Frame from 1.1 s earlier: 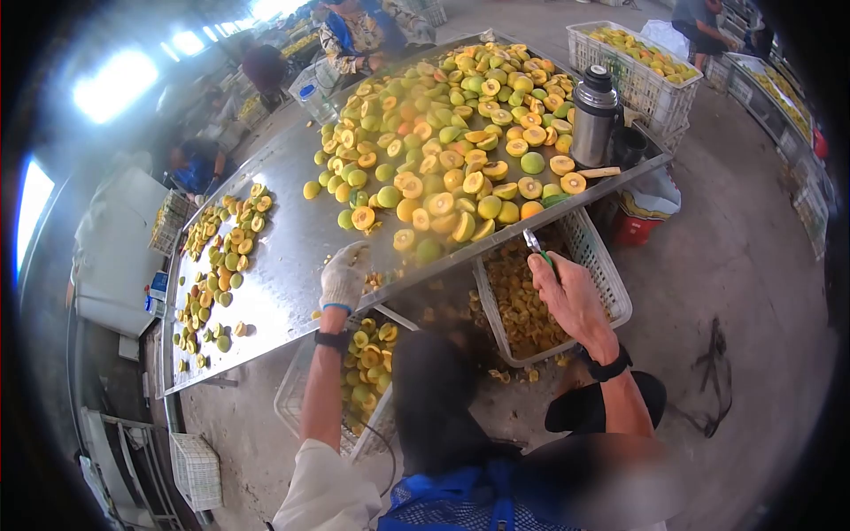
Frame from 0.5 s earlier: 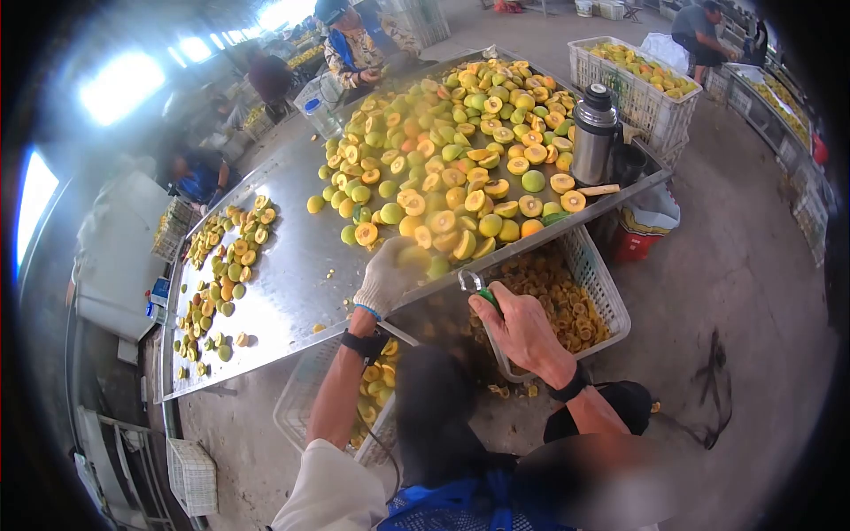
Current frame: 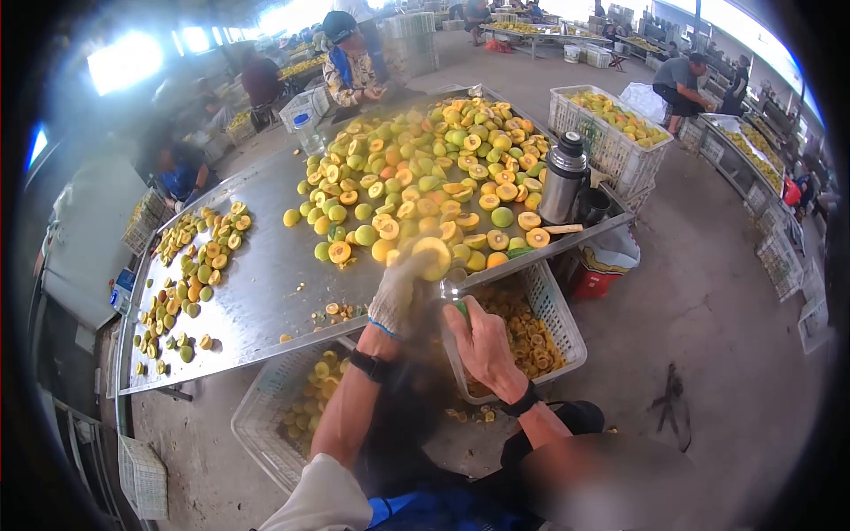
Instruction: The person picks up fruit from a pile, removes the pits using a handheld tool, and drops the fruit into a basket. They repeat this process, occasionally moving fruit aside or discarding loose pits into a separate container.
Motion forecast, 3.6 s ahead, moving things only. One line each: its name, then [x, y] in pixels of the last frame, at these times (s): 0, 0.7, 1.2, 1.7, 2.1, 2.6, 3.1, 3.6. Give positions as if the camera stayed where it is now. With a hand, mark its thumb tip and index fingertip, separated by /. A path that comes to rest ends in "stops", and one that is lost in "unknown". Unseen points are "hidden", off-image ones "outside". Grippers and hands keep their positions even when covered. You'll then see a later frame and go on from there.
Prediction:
green-handled metal pitting tool: [457, 301] [459, 295] [454, 311] [466, 319] [483, 329] [499, 339] hidden hidden
yellow peach half: [430, 258] [442, 276] [446, 288] [464, 296] [462, 289] [332, 333] hidden hidden
left hand: [426, 255]/[435, 240] [417, 246]/[447, 251] [423, 255]/[447, 271] [450, 267]/[467, 289] [458, 255]/[467, 268] [326, 303]/[336, 317] [356, 305]/[355, 307] [419, 246]/[412, 231]
right hand: [450, 309]/[458, 316] [448, 300]/[459, 305] [443, 313]/[446, 317] [451, 326]/[461, 344] [456, 315]/[464, 345] [501, 334]/[513, 339] [520, 383]/[525, 374] [523, 374]/[529, 368]

